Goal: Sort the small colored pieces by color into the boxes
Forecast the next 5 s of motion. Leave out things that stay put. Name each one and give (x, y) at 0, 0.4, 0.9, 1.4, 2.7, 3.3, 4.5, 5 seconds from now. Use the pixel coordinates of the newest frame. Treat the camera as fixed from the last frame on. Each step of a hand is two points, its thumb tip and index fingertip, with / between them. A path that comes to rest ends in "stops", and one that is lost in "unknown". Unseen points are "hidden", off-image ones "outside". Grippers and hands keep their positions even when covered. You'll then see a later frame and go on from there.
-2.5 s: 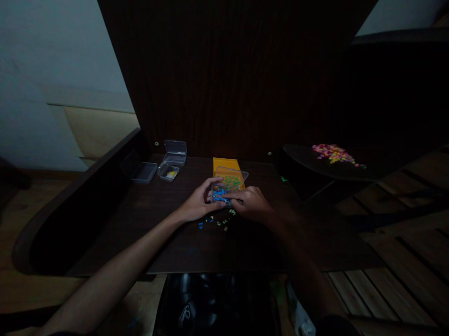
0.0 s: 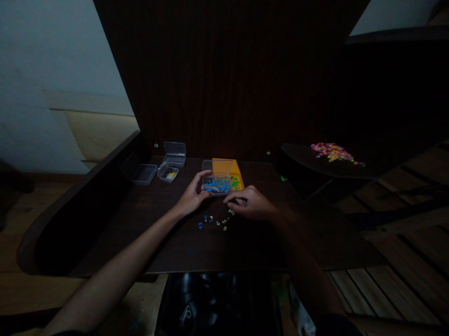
clear plastic box of blue pieces: (216, 187) (215, 186) (218, 187) (223, 194) (224, 195) (220, 192) (217, 188) (222, 195)
small blue piece: (206, 217) (206, 217) (206, 217) (206, 217) (206, 217) (206, 217) (213, 207) hidden
left hand: (214, 194)/(212, 173) (214, 192)/(211, 172) (215, 194)/(213, 173) (220, 201)/(219, 179) (220, 203)/(221, 180) (217, 198)/(217, 178) (214, 196)/(214, 176) (219, 201)/(219, 180)
right hand: (229, 204)/(224, 204) (214, 223)/(211, 222) (213, 224)/(211, 223) (233, 190)/(230, 191) (236, 191)/(230, 191) (218, 219)/(214, 215) (214, 209)/(214, 209) (229, 190)/(227, 190)

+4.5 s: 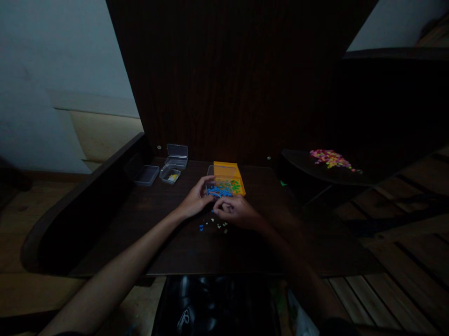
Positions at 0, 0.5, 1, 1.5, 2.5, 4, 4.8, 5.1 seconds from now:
right hand: (216, 212)/(215, 212) (230, 194)/(228, 193) (232, 194)/(228, 193) (235, 195)/(229, 195) (204, 232)/(204, 227) (207, 236)/(206, 233) (206, 242)/(202, 229) (206, 240)/(204, 230)

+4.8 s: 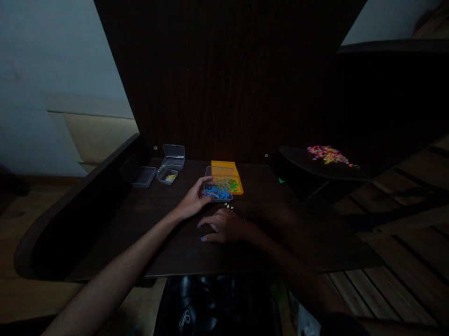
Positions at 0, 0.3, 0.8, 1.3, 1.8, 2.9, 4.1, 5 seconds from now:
small blue piece: (202, 232) (203, 234) (202, 236) (202, 235) (208, 220) hidden hidden hidden
right hand: (204, 242)/(200, 229) (205, 240)/(202, 230) (207, 238)/(205, 235) (206, 238)/(203, 237) (212, 219)/(211, 219) (230, 194)/(227, 194) (228, 193)/(226, 194) (235, 192)/(229, 190)

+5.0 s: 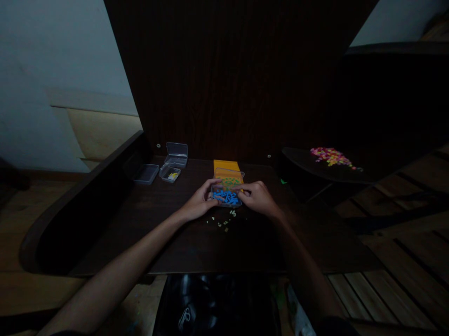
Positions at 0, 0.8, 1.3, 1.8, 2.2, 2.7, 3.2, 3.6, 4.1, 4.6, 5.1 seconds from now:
clear plastic box of blue pieces: (226, 198) (224, 199) (224, 198) (224, 199) (224, 199) (224, 199) (224, 199) (226, 198) (214, 185) (201, 177) (200, 178)
left hand: (222, 204)/(222, 182) (222, 206)/(225, 184) (222, 205)/(223, 183) (222, 205)/(224, 183) (223, 206)/(225, 184) (222, 206)/(224, 183) (223, 206)/(225, 184) (222, 205)/(223, 182) (212, 190)/(209, 172) (204, 182)/(194, 166) (203, 182)/(192, 169)
right hand: (238, 192)/(232, 190) (230, 197)/(227, 194) (233, 196)/(228, 193) (233, 196)/(229, 193) (232, 197)/(226, 194) (233, 197)/(227, 196) (233, 196)/(228, 193) (240, 189)/(233, 188) (249, 180)/(242, 180) stops

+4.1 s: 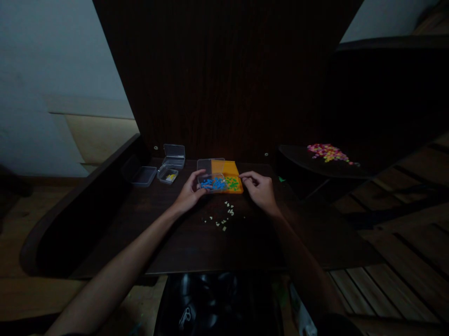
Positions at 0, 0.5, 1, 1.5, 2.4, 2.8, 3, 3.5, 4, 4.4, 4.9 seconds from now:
clear plastic box of blue pieces: (211, 185) (199, 177) (198, 178) (202, 174) (206, 169) stops
empty clear plastic box: (145, 175) (145, 175) (145, 175) (145, 175) (146, 175) (147, 174) (146, 176) (155, 173) (230, 184) (231, 190) (230, 195)
left hand: (209, 190)/(206, 172) (201, 182)/(191, 167) (200, 182)/(189, 170) (206, 180)/(193, 171) (165, 163)/(163, 155) (155, 184)/(146, 182) (153, 184)/(148, 186) (161, 186)/(158, 187) (216, 195)/(221, 191) (218, 200)/(221, 198) (223, 202)/(225, 184)

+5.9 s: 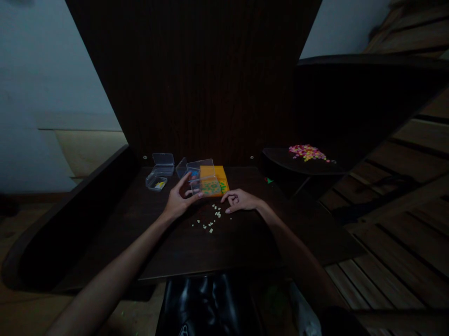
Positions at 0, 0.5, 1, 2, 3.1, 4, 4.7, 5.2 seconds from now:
bunch of small pale green pieces: (217, 212) (217, 212) (217, 212) (217, 212) (221, 212) (222, 213) (227, 215) (228, 216)
right hand: (226, 214)/(221, 205) (223, 211)/(216, 207) (220, 208)/(219, 206) (219, 205)/(214, 209) (219, 214)/(217, 214) (230, 213)/(221, 212) (231, 225)/(223, 219) (231, 223)/(223, 215)

